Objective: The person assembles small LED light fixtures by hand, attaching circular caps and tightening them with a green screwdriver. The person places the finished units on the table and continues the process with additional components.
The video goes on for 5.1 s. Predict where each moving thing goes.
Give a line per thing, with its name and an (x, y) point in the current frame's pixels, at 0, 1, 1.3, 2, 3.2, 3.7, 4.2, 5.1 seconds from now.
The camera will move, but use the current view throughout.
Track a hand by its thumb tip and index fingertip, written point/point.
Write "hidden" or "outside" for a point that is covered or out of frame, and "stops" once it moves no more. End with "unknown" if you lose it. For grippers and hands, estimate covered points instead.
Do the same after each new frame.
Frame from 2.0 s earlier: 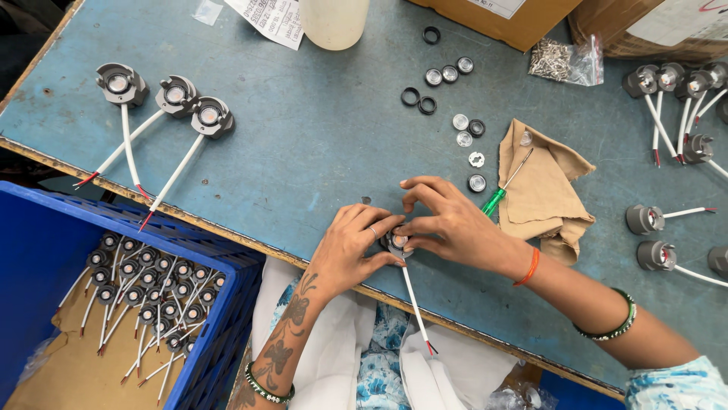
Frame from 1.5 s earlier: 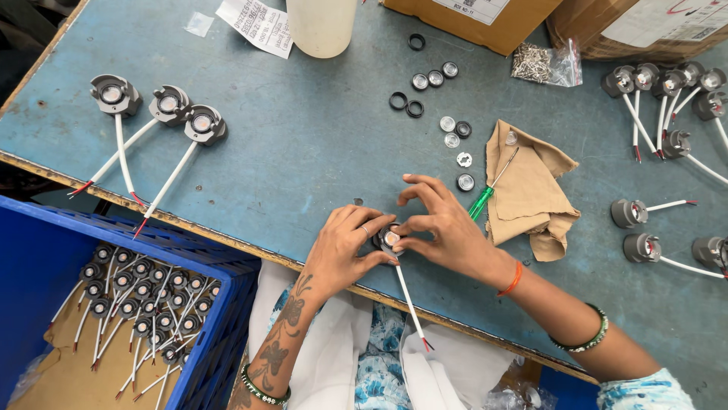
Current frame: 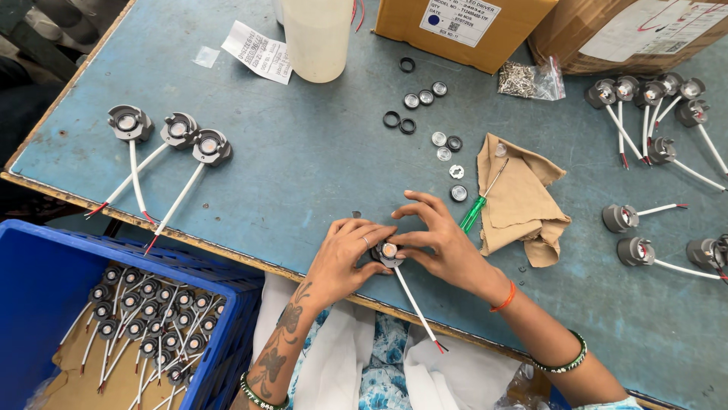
green screwdriver with thin shaft: (482, 198) (482, 198) (482, 198) (482, 198) hidden hidden (518, 213) (552, 282)
left hand: (388, 275)/(393, 229) (386, 269)/(389, 228) (390, 273)/(388, 228) (393, 272)/(386, 228) (394, 273)/(387, 230) (393, 268)/(388, 226) (386, 265)/(386, 232) (387, 247)/(393, 214)
right hand: (399, 258)/(391, 244) (391, 259)/(396, 243) (405, 255)/(398, 222) (509, 245)/(503, 232) unknown

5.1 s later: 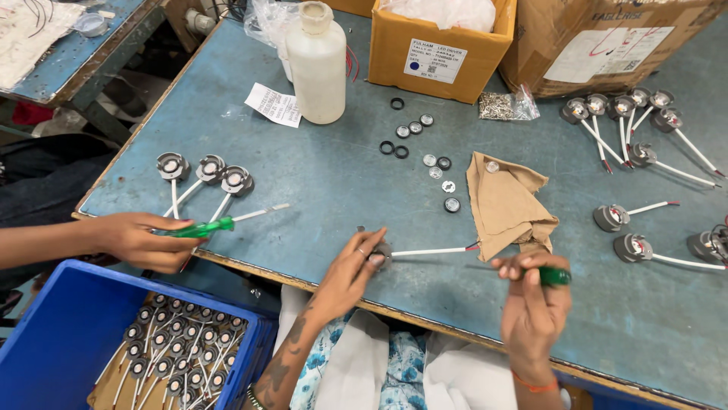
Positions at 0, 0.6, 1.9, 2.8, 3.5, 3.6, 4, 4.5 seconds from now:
grey LED fixture with white cable: (378, 253) (376, 259) (386, 247) (388, 247) stops
black ring cap: hidden (375, 260) hidden (388, 247) stops
green screwdriver with thin shaft: (518, 271) (445, 252) (429, 241) (433, 235) (435, 235) (435, 236) (430, 235) (429, 239)
left hand: (380, 260)/(383, 230) (369, 257)/(387, 246) (377, 253)/(397, 242) (380, 243)/(399, 233) stops
right hand: (533, 271)/(525, 266) (484, 235)/(465, 264) (469, 225)/(457, 255) (477, 212)/(463, 243) (471, 211)/(464, 242) (468, 211)/(461, 242) (475, 214)/(460, 246) (467, 210)/(455, 241)

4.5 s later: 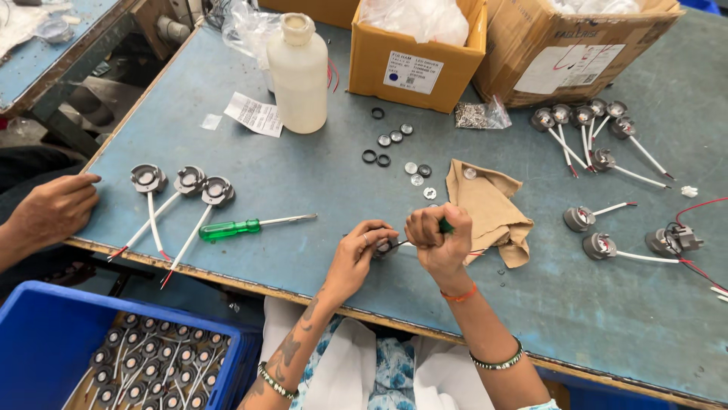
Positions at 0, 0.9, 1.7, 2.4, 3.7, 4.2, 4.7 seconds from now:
grey LED fixture with white cable: (386, 247) (382, 241) (385, 243) (385, 242) (375, 236) (381, 232) (370, 226)
black ring cap: (384, 247) (382, 240) (385, 243) (385, 240) (372, 236) (381, 234) (371, 224)
green screwdriver with thin shaft: (423, 236) (428, 226) (423, 228) (431, 228) (484, 242) (468, 234) (444, 263)
left hand: (374, 241)/(394, 231) (375, 234)/(394, 226) (378, 237)/(396, 227) (377, 237)/(396, 228) (366, 221)/(386, 223) (389, 250)/(387, 217) (379, 239)/(364, 213)
right hand: (460, 207)/(448, 238) (467, 195)/(453, 230) (462, 196)/(450, 233) (469, 201)/(457, 234) (559, 223)/(521, 261) (516, 217)/(489, 243) (455, 272)/(459, 262)

